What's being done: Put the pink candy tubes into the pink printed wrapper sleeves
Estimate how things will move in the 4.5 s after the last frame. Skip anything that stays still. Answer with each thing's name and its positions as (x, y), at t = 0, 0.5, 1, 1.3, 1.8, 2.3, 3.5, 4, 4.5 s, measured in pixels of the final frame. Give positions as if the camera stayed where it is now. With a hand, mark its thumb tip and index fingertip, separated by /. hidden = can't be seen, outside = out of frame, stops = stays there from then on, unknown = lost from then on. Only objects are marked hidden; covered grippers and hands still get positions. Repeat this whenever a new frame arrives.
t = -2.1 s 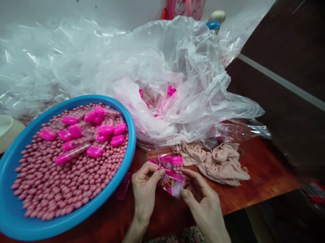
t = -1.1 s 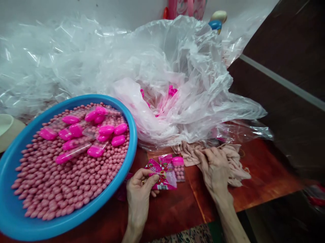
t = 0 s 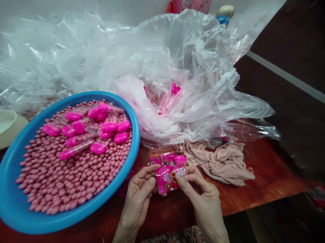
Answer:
pink printed wrapper sleeve: (169, 180) (163, 184) (160, 179) (163, 183) (165, 184) (162, 185) (162, 188) (162, 191) (165, 194)
left hand: (158, 176)/(160, 166) (166, 180)/(164, 170) (161, 177)/(159, 169) (164, 180)/(162, 173) (164, 183)/(166, 170) (165, 181)/(165, 173) (167, 182)/(167, 179) (168, 183)/(170, 180) (175, 189)/(175, 182)
right hand: (177, 178)/(180, 185) (172, 182)/(173, 190) (196, 186)/(195, 184) (178, 179)/(178, 168) (178, 182)/(175, 170) (177, 183)/(174, 170) (173, 189)/(173, 185) (172, 191)/(175, 188) (174, 194)/(178, 190)

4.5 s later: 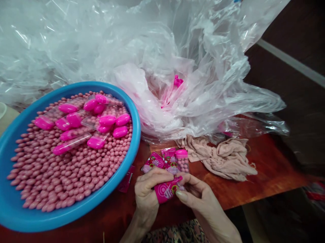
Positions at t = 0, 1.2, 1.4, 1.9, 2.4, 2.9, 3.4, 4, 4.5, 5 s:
pink printed wrapper sleeve: (168, 190) (171, 194) (170, 192) (166, 198) (141, 204) (142, 226) (141, 233) (146, 237) (143, 242) (147, 234)
clear candy tube with pink cap: (182, 161) (182, 161) (182, 161) (182, 161) (184, 163) (179, 213) (174, 224) (181, 228) (181, 230) (177, 226)
left hand: (178, 186)/(178, 179) (175, 187)/(179, 185) (174, 184)/(175, 179) (165, 190)/(167, 185) (142, 197)/(142, 190) (142, 216)/(144, 208) (143, 226)/(147, 216) (148, 229)/(152, 217) (152, 233)/(158, 222) (152, 226)/(157, 221)
right hand: (177, 190)/(180, 185) (179, 190)/(181, 198) (180, 186)/(180, 195) (193, 196)/(198, 205) (178, 167)/(184, 153) (178, 228)/(175, 198) (172, 239)/(166, 203) outside/(178, 208) (183, 236)/(175, 206) (169, 230)/(164, 212)

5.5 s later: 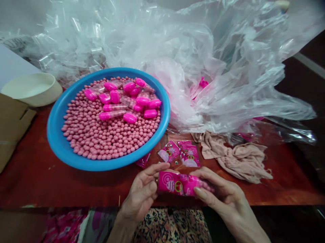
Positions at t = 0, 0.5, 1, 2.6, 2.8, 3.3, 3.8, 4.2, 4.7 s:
pink printed wrapper sleeve: (174, 184) (172, 159) (174, 157) (186, 155) (188, 157) (188, 155) (185, 150) (192, 155) (209, 167)
clear candy tube with pink cap: (199, 187) (190, 182) (184, 177) (180, 175) (181, 177) (180, 174) (180, 166) (181, 170) (189, 180)
left hand: (161, 186)/(169, 167) (182, 172)/(184, 169) (182, 166)/(185, 169) (182, 169)/(183, 185) (182, 169)/(184, 184) (183, 168)/(185, 182) (180, 161)/(183, 170) (184, 164)/(190, 172) (203, 189)/(195, 189)
right hand: (193, 187)/(188, 180) (183, 180)/(183, 163) (182, 178)/(185, 160) (184, 164)/(179, 182) (187, 170)/(185, 194) (188, 164)/(184, 177) (199, 162)/(191, 166) (226, 145)/(221, 151) (197, 174)/(189, 168)

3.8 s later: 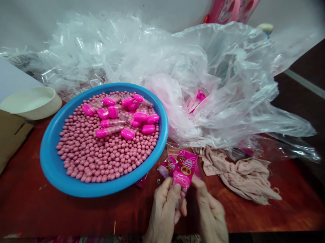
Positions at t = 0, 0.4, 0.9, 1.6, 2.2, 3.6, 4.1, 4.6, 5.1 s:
pink printed wrapper sleeve: (185, 167) (192, 175) (212, 192) (190, 174) (192, 173) (193, 171) (189, 170) (196, 171) (200, 179)
clear candy tube with pink cap: (180, 187) (182, 192) (191, 207) (180, 200) (184, 198) (180, 189) (177, 187) (181, 189) (184, 198)
left hand: (180, 182)/(184, 192) (185, 188)/(191, 194) (206, 219)/(197, 216) (175, 184)/(179, 202) (190, 201)/(193, 201) (190, 196)/(180, 182) (183, 193)/(177, 184) (185, 196)/(183, 178) (185, 202)/(192, 189)
right hand: (201, 182)/(192, 185) (227, 161)/(223, 166) (199, 203)/(190, 193) (184, 191)/(178, 190) (193, 177)/(182, 183) (182, 190)/(178, 182) (179, 177)/(174, 182) (191, 176)/(183, 172) (179, 178)/(178, 181)

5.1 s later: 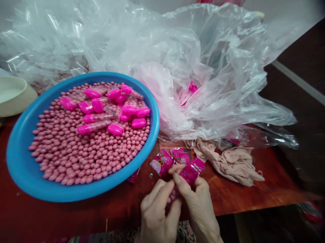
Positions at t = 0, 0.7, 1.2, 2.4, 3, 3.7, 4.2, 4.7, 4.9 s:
pink printed wrapper sleeve: (192, 171) (183, 158) (194, 162) (181, 156) (180, 161) (170, 155) (172, 162) (173, 156) (168, 154)
clear candy tube with pink cap: (176, 191) (169, 178) (175, 180) (180, 177) (178, 181) (180, 176) (181, 181) (180, 180) (175, 177)
left hand: (177, 195)/(183, 182) (175, 181)/(168, 164) (179, 185)/(178, 176) (179, 172)/(181, 174) (176, 163)/(178, 164) (184, 162)/(192, 162) (191, 178)/(201, 180) (179, 165)/(186, 166) (172, 167)/(174, 168)
right hand: (171, 172)/(170, 174) (176, 173)/(173, 178) (176, 169)/(174, 172) (183, 171)/(182, 164) (177, 182)/(168, 176) (180, 182)/(174, 168) (184, 196)/(182, 184) (182, 177)/(170, 175) (181, 175)/(167, 175)

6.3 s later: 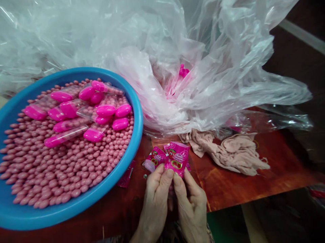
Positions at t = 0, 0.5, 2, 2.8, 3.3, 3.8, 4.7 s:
pink printed wrapper sleeve: (177, 159) (193, 157) (221, 160) (200, 151) (193, 144) (184, 154) (166, 163)
clear candy tube with pink cap: (172, 182) (180, 175) (195, 188) (176, 197) (172, 200) (172, 200) (182, 205)
left hand: (172, 167)/(175, 174) (184, 179)/(188, 170) (196, 194)/(198, 195) (182, 205)/(181, 197) (180, 204)/(185, 216) (190, 204)/(189, 184) (168, 176)/(168, 175)
right hand: (173, 176)/(172, 168) (184, 162)/(176, 163) (203, 168)/(174, 165) unknown

